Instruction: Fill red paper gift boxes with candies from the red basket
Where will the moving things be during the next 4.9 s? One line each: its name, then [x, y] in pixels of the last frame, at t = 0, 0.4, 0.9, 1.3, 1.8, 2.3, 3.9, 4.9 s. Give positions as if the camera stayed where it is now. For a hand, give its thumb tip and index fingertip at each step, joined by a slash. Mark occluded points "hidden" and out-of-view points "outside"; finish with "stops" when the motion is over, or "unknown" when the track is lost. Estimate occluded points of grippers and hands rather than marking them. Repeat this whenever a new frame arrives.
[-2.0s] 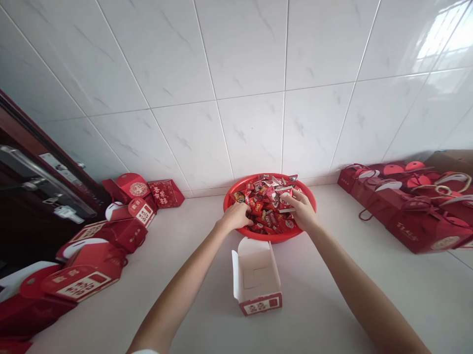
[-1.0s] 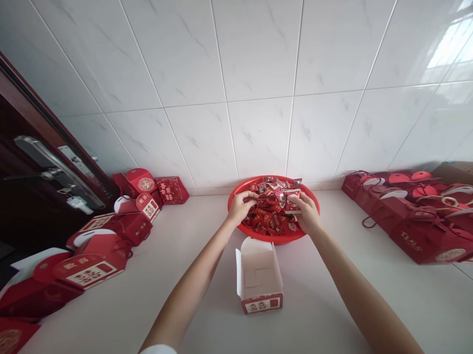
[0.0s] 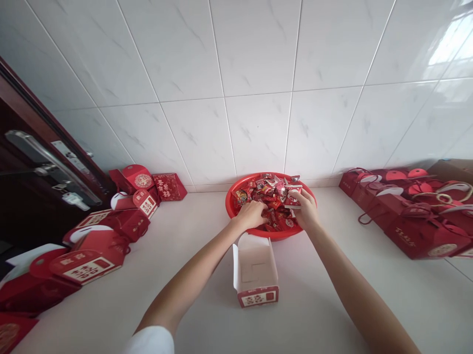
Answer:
left hand: [265, 220]/[268, 217] [255, 206]/[256, 197] [246, 216]/[251, 219] [250, 217]/[257, 218] [252, 212]/[263, 203] [261, 194]/[265, 184] [249, 191]/[250, 191] [258, 190]/[260, 192]

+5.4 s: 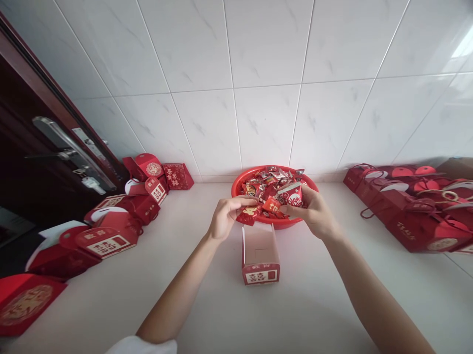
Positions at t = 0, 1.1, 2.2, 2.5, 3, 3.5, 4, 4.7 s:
red gift box with white label: [260, 256] [260, 256] [260, 256] [260, 256] [263, 263] [275, 245] [276, 251] [278, 250]
handful of red wrapped candies: [285, 200] [276, 210] [259, 218] [260, 230] [261, 264] [272, 249] [275, 248] hidden
red candy packet with gold print: [248, 213] [247, 224] hidden hidden hidden hidden hidden hidden
left hand: [242, 202]/[257, 203] [259, 214]/[256, 209] [260, 215]/[262, 202] [255, 225]/[251, 220] [246, 242]/[254, 238] [256, 229]/[260, 227] [269, 237]/[270, 230] [272, 246]/[267, 239]
right hand: [280, 207]/[280, 193] [266, 223]/[270, 217] [256, 230]/[263, 217] [261, 237]/[264, 235] [278, 238]/[284, 233] [289, 233]/[300, 228] [286, 242]/[284, 239] [284, 250]/[285, 251]

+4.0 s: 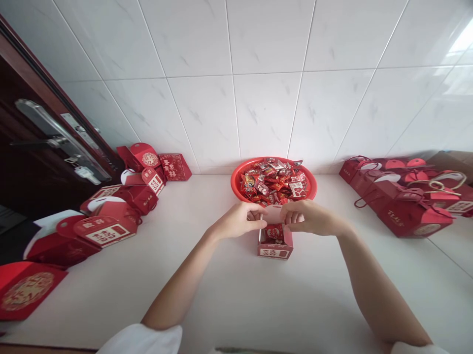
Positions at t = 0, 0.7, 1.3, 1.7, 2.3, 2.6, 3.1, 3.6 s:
red gift box with white label: [275, 237] [276, 236] [276, 239] [275, 243] [275, 242] [276, 242] [286, 242] [410, 244]
right hand: [285, 228]/[282, 226] [282, 236]/[283, 237] [282, 241]/[280, 242] [285, 242]/[290, 239] [280, 235]/[282, 229] [272, 249]/[272, 228] [277, 250]/[278, 233] [417, 243]/[431, 236]

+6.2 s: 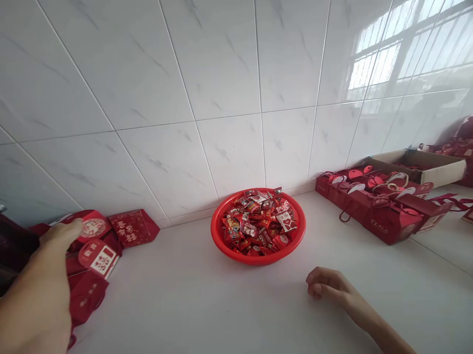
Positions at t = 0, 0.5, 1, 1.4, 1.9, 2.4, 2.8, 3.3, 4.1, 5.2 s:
red gift box with cord handles: hidden [94, 188] [250, 236] [264, 251] [262, 251] [279, 319] [275, 306] [276, 300] [278, 316] [281, 299]
right hand: [311, 284]/[308, 289] [305, 287]/[306, 295] [288, 223]/[280, 216] [273, 245]/[285, 226] [281, 232]/[299, 238] [292, 262]/[301, 263] [283, 280]/[272, 280] [300, 284]/[311, 294] [298, 303]/[274, 275] [296, 260]/[294, 264]

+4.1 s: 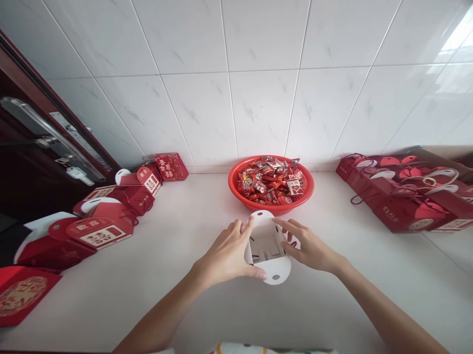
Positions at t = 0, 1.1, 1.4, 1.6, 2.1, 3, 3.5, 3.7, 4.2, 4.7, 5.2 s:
red gift box with cord handles: [267, 246] [272, 237] [270, 238] stops
handful of red wrapped candies: hidden hidden hidden hidden [275, 185] [283, 183] [282, 179] [277, 179] [288, 174] stops
left hand: [265, 278]/[258, 217] [277, 257]/[258, 210] [262, 237]/[256, 210] [250, 213]/[252, 201] [268, 208]/[271, 186] [277, 205]/[277, 192] [274, 184]/[271, 180] [273, 180]/[269, 177] [269, 174]/[266, 160] [266, 174]/[265, 161] [271, 175]/[271, 166]
right hand: [284, 242]/[271, 220] [292, 211]/[290, 215] [289, 212]/[287, 215] [291, 203]/[290, 209] [279, 183]/[273, 182] [281, 178]/[280, 178] [280, 171]/[280, 181] [277, 177]/[273, 180] [285, 171]/[283, 172] [284, 176]/[283, 173] [285, 178]/[282, 171]

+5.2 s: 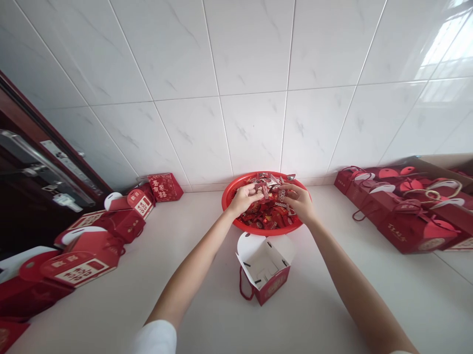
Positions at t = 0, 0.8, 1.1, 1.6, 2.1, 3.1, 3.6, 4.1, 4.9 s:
handful of red wrapped candies: [282, 194] [284, 191] [287, 191] stops
left hand: [266, 195]/[266, 184] [269, 200]/[278, 187] [251, 196]/[254, 193] [237, 186]/[243, 183] [264, 200]/[260, 185] [267, 202]/[269, 196] [263, 211]/[268, 204] [268, 214]/[272, 201] [264, 189]/[262, 186]
right hand: [281, 198]/[278, 190] [282, 189]/[284, 190] [285, 192]/[286, 190] [289, 191]/[293, 192] [288, 193]/[292, 192] [287, 192]/[292, 191] [288, 191]/[292, 192] stops

